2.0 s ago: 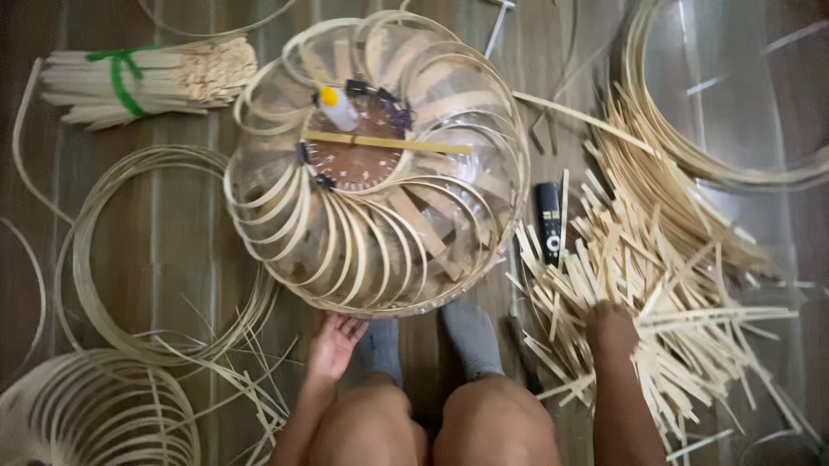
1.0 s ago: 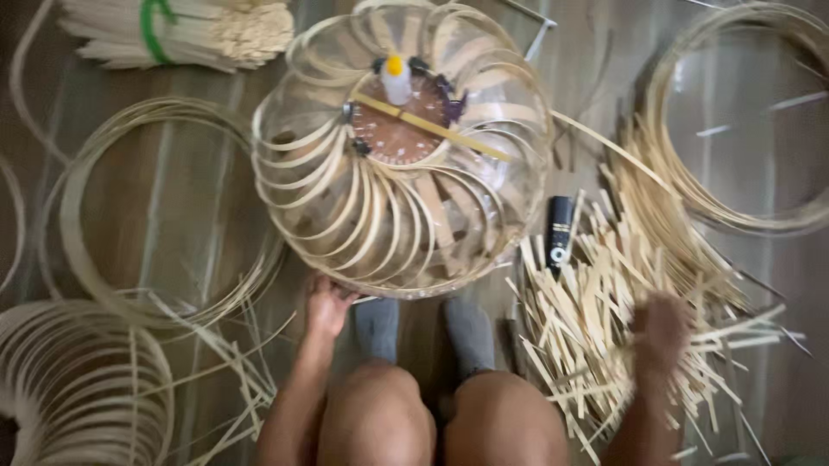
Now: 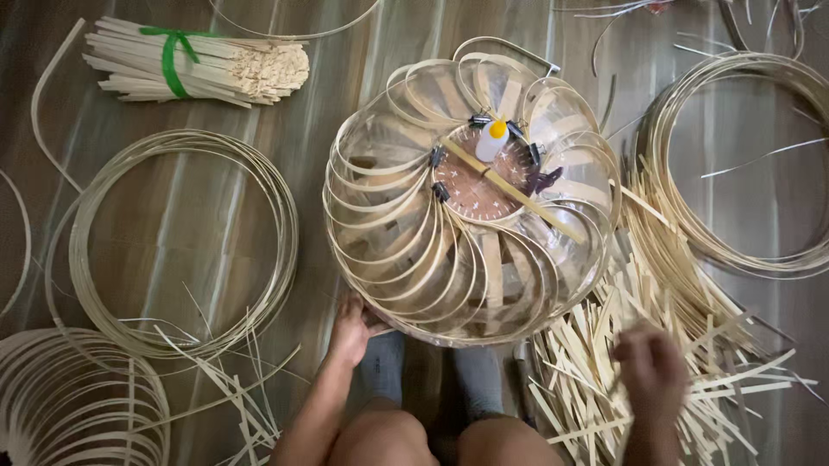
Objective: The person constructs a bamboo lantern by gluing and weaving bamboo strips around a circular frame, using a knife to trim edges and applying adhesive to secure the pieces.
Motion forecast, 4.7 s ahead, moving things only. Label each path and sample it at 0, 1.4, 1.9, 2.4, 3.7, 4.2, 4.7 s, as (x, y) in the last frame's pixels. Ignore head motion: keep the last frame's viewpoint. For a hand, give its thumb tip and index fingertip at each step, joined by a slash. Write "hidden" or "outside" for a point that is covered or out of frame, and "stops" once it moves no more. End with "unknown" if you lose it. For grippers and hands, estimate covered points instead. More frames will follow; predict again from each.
round bamboo lantern frame on mold: (471, 197) (458, 209) stops
glue bottle with yellow cap: (491, 140) (491, 140) (491, 140) (491, 140) (491, 140) (531, 160) (513, 284)
thin bamboo strip: hidden (552, 268) (576, 312) (557, 307) (529, 264) (540, 270) (592, 328)
left hand: (355, 294)/(359, 284) (491, 311)/(485, 256) (493, 311)/(483, 254) (495, 312)/(485, 256) (495, 302)/(486, 251) stops
right hand: (627, 333)/(622, 337) (546, 304)/(556, 302) (592, 301)/(589, 317) (581, 298)/(578, 291) (527, 244)/(538, 218) (512, 161)/(548, 139) (516, 298)/(533, 262)

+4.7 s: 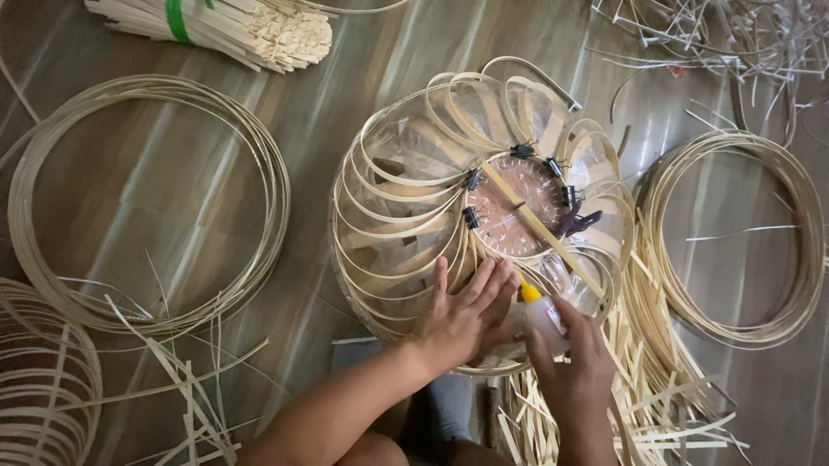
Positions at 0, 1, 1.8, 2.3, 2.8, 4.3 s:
glue bottle with yellow cap: (543, 318) (529, 311) (539, 317) (542, 315) (546, 315) (542, 186)
thin bamboo strip: (602, 375) (600, 373) (607, 382) (608, 385) (610, 385) (574, 337)
right hand: (531, 330)/(559, 298) (517, 316)/(542, 288) (528, 321)/(553, 296) (529, 319)/(554, 296) (534, 320)/(560, 296) (558, 192)/(589, 207)

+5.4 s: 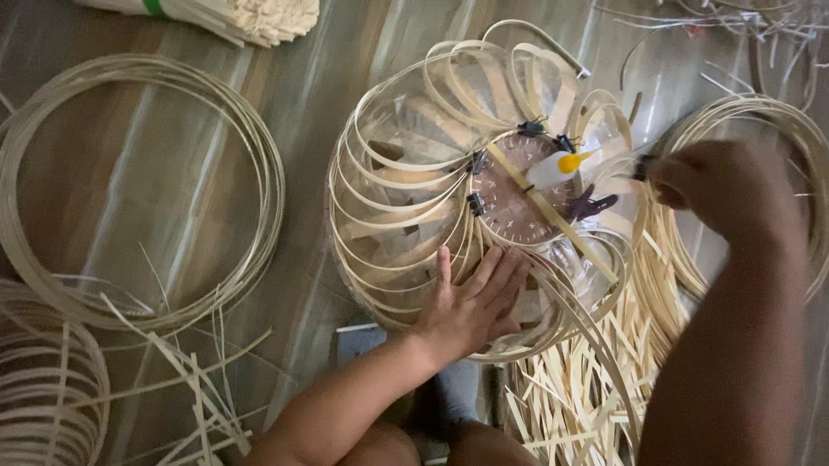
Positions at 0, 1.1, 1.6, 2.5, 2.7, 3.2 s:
thin bamboo strip: (596, 339) hidden hidden (585, 358) stops
black binder clip: (644, 167) (509, 229) (503, 228) (503, 239) stops
left hand: (520, 330)/(523, 270) (517, 327)/(521, 269) (516, 327)/(521, 268) (523, 333)/(529, 273) (524, 344)/(520, 281) (401, 317)/(394, 275)
right hand: (656, 178)/(657, 187) (512, 236)/(514, 222) (503, 230)/(505, 212) (559, 346)/(568, 340) (560, 325)/(568, 313) (549, 311)/(573, 308)

